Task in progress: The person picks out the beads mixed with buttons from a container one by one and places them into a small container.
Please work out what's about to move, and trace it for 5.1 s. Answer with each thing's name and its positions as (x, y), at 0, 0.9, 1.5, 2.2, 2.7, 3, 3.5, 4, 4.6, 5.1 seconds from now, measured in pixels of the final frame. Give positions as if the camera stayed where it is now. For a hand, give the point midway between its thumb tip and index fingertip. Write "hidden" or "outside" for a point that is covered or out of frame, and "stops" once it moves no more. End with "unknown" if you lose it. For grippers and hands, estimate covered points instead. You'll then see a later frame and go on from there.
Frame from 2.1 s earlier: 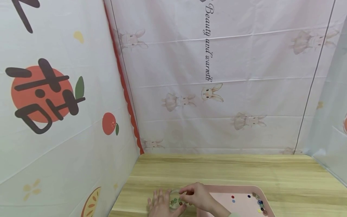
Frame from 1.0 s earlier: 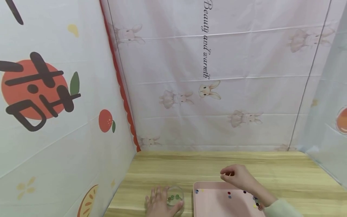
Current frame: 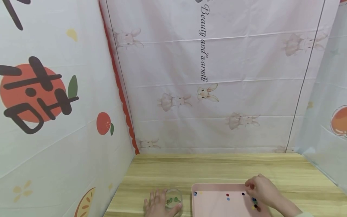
amber glass bead: hidden hidden hidden (246, 187) (237, 179) (233, 175) (221, 170) (208, 173) (197, 175) (193, 177)
right hand: (242, 188) (246, 194) (243, 193) (241, 188) (232, 181) (229, 176) (218, 171) (205, 174) (194, 176) (190, 179)

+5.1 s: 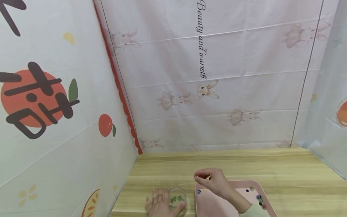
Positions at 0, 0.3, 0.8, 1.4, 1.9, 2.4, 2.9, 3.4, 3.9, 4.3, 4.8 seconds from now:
amber glass bead: (195, 176) (191, 180) (184, 184) (181, 189) (180, 191) (180, 194) (180, 195) stops
right hand: (192, 178) (187, 180) (180, 185) (177, 189) (176, 192) (176, 194) (187, 189) (220, 183) (233, 186) (239, 187) (243, 187)

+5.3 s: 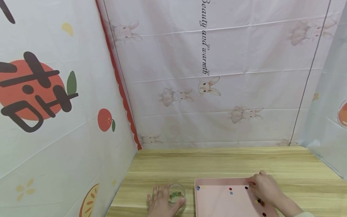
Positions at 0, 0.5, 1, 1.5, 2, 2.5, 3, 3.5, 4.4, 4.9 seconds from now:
clear yellowish glass bead: hidden hidden hidden (250, 185) (248, 181) (242, 179) (239, 178) (234, 177) (215, 177) (211, 178)
right hand: (245, 184) (247, 187) (247, 188) (245, 184) (243, 182) (238, 179) (235, 178) (230, 178) (212, 179) (207, 180)

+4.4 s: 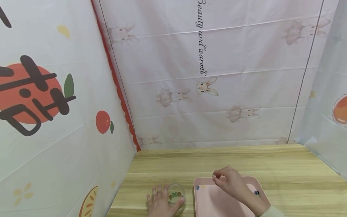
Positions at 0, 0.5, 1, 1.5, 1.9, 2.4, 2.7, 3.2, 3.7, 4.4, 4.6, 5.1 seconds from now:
clear yellowish glass bead: (214, 177) (210, 178) (201, 180) (193, 182) (187, 186) (183, 188) (182, 189) (183, 189) hidden hidden hidden hidden

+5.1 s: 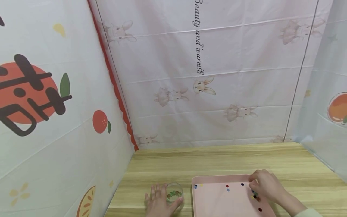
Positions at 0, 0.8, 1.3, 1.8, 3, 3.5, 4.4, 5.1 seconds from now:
blue glass bead: (254, 191) (253, 190) (253, 190) (253, 189) (244, 181) (234, 178) (206, 176) (192, 177)
right hand: (246, 183) (248, 190) (248, 191) (247, 190) (240, 181) (229, 178) (202, 177) (188, 179)

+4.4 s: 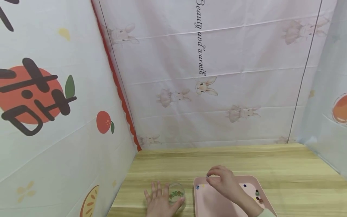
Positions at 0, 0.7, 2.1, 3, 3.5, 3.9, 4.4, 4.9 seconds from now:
blue glass bead: (208, 177) (193, 178) (181, 186) hidden hidden hidden hidden hidden
right hand: (204, 178) (189, 180) (177, 187) (188, 183) (214, 180) (229, 179) (244, 186) (250, 190)

